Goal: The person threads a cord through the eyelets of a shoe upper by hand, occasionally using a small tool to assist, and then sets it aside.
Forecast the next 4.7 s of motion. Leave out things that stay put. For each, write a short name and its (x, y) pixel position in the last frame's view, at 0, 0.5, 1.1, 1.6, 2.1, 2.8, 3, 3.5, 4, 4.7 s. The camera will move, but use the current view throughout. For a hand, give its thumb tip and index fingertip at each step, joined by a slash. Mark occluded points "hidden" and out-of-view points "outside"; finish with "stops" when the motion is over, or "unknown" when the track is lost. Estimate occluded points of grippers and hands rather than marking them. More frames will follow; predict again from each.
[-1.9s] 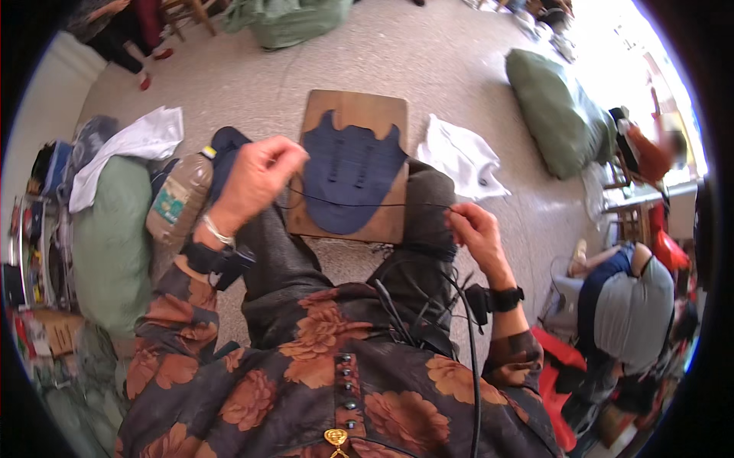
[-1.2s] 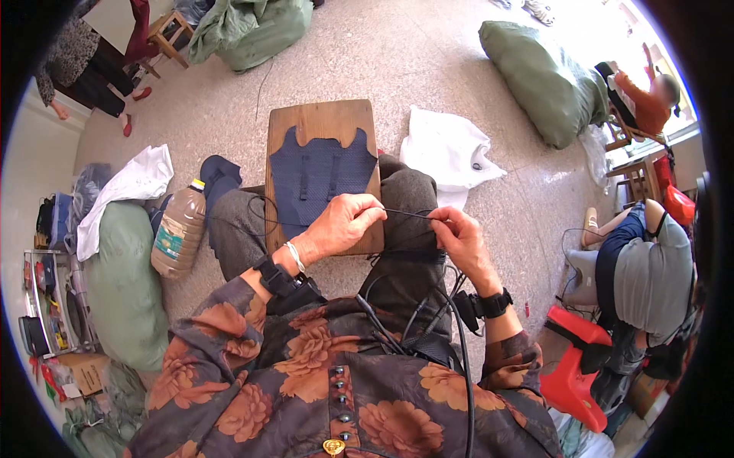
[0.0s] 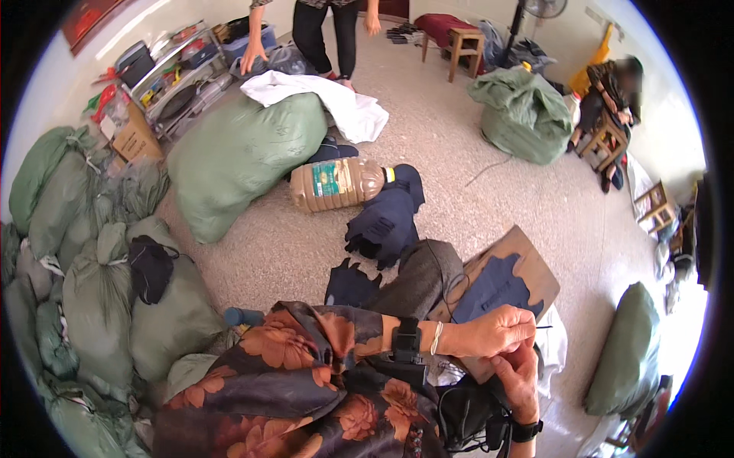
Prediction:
thin dark cord with pale tips: (505, 325) (468, 309) (468, 309) (475, 311) (482, 338) (503, 340) (503, 339) (474, 333) (480, 329) (494, 320)
left hand: (535, 331)/(529, 346) (330, 192)/(315, 172) (324, 184)/(313, 167) (351, 182)/(354, 175) (506, 295)/(505, 292) (467, 302)/(458, 310) (454, 280)/(444, 284) (457, 309)/(458, 303) (480, 289)/(487, 300) (503, 309)/(511, 304)
right hand: (496, 355)/(498, 338) (525, 328)/(517, 330) (530, 337)/(522, 338) (545, 349)/(543, 345) (527, 340)/(527, 334) (575, 374)/(573, 366) (587, 395)/(577, 392) (519, 335)/(516, 332) (517, 344)/(514, 338) (494, 326)/(485, 333)

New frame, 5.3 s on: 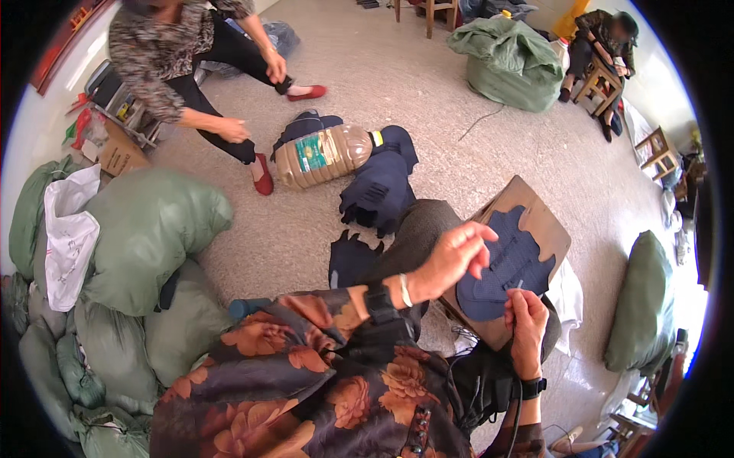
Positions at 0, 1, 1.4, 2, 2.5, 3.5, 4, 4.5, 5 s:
thin dark cord with pale tips: (482, 300) (485, 285) (462, 301) (467, 300) (452, 294) (460, 299) (481, 298) (520, 298) (514, 296)
left hand: (482, 238)/(493, 241) (490, 283)/(492, 285) (440, 240)/(442, 246) (452, 261)/(453, 267) (304, 280)/(290, 267) (358, 239)/(362, 237) (504, 259)/(504, 263) (516, 291)/(515, 289) (509, 296)/(515, 293)
right hand: (518, 291)/(507, 294) (490, 290)/(487, 295) (509, 293)/(502, 291) (511, 295)/(504, 291) (491, 289)/(484, 287) (507, 291)/(506, 270) (517, 292)/(513, 288) (528, 304)/(524, 299) (518, 302)/(516, 298)

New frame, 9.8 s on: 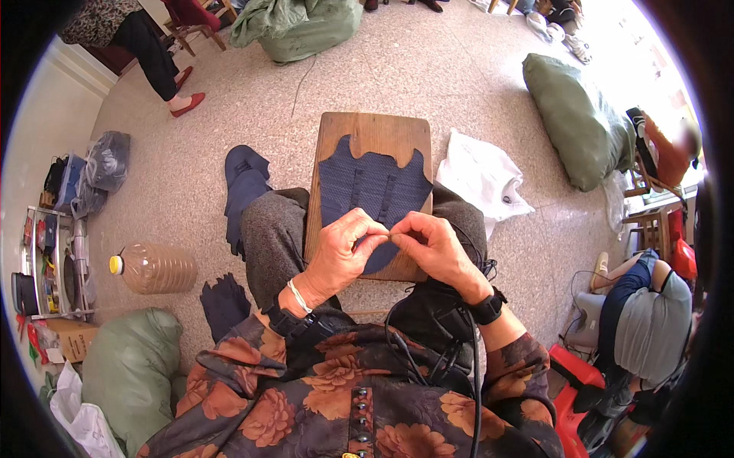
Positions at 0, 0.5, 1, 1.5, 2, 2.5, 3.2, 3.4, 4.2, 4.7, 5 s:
thin dark cord with pale tips: (389, 235) (385, 233) (387, 231) (389, 230) (383, 235) (381, 236) (381, 235) (381, 236) (373, 244) (346, 263) (337, 257)
left hand: (383, 237)/(383, 233) (383, 230)/(384, 234) (381, 229)/(384, 233) (378, 229)/(383, 229) (378, 218)/(384, 220) (374, 215)/(383, 219) (371, 212)/(381, 216) (373, 213)/(382, 216) (368, 205)/(369, 203) (295, 247)/(289, 242) (297, 247)/(300, 245)
right hand: (396, 239)/(397, 237) (396, 232)/(395, 232) (398, 235)/(399, 231) (400, 229)/(400, 228) (396, 230)/(397, 228) (395, 227)/(395, 228) (393, 227)/(393, 226) (394, 227)/(393, 226) (420, 210)/(417, 211) (406, 216)/(401, 211) (368, 237)/(364, 229)

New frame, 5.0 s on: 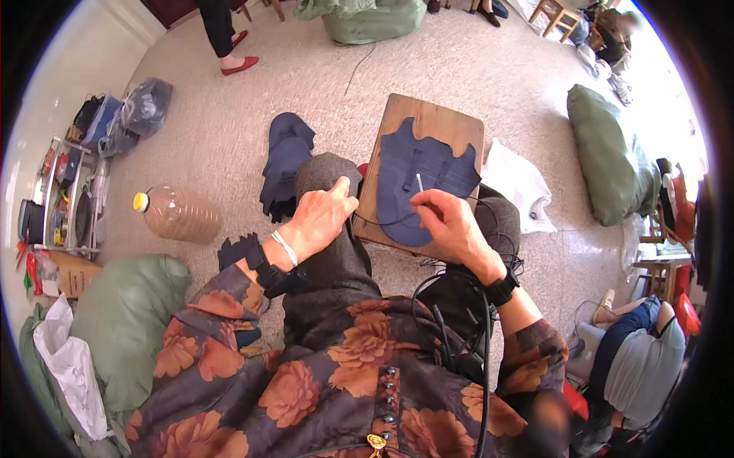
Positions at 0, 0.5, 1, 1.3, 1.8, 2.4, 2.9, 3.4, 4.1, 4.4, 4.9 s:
thin dark cord with pale tips: (384, 224) (419, 222) (424, 221) (427, 227) (447, 193) (449, 192) (455, 190) (454, 189) (440, 202) (436, 205) (442, 197)
left hand: (346, 209)/(348, 208) (408, 215)/(411, 216) (421, 213)/(426, 208) (404, 198)/(416, 189) (414, 213)/(419, 210) (419, 219)/(423, 213) (414, 219)/(421, 215) stops
right hand: (420, 209)/(416, 201) (429, 224)/(427, 225) (428, 223)/(426, 222) (449, 208)/(447, 207) (438, 217)/(438, 215) stops

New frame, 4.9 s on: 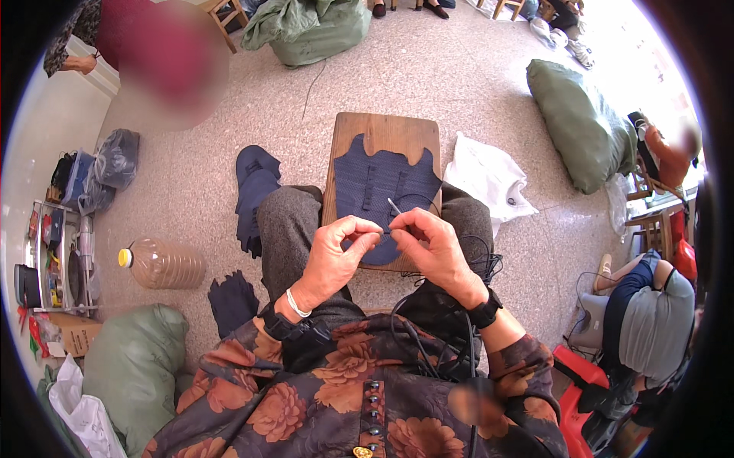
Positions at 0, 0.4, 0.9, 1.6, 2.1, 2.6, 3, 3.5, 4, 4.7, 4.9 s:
thin dark cord with pale tips: (399, 213) (394, 222) (391, 222) (391, 211) (394, 215) (389, 209) (391, 231) (381, 284) (382, 289) (377, 286) (375, 293)
left hand: (376, 235)/(379, 233) (375, 235)/(379, 231) (375, 238)/(380, 236) (379, 219)/(383, 216) (378, 214)/(387, 217) (379, 211)/(387, 213) (276, 166)/(288, 162) (341, 201)/(341, 198) (358, 202)/(355, 199) stops
right hand: (394, 236)/(397, 231) (394, 238)/(396, 234) (393, 241)/(394, 238) (388, 226)/(388, 221) (397, 225)/(398, 225) (391, 220)/(390, 219) (483, 182)/(483, 188) (438, 201)/(435, 202) (408, 203)/(409, 201) stops

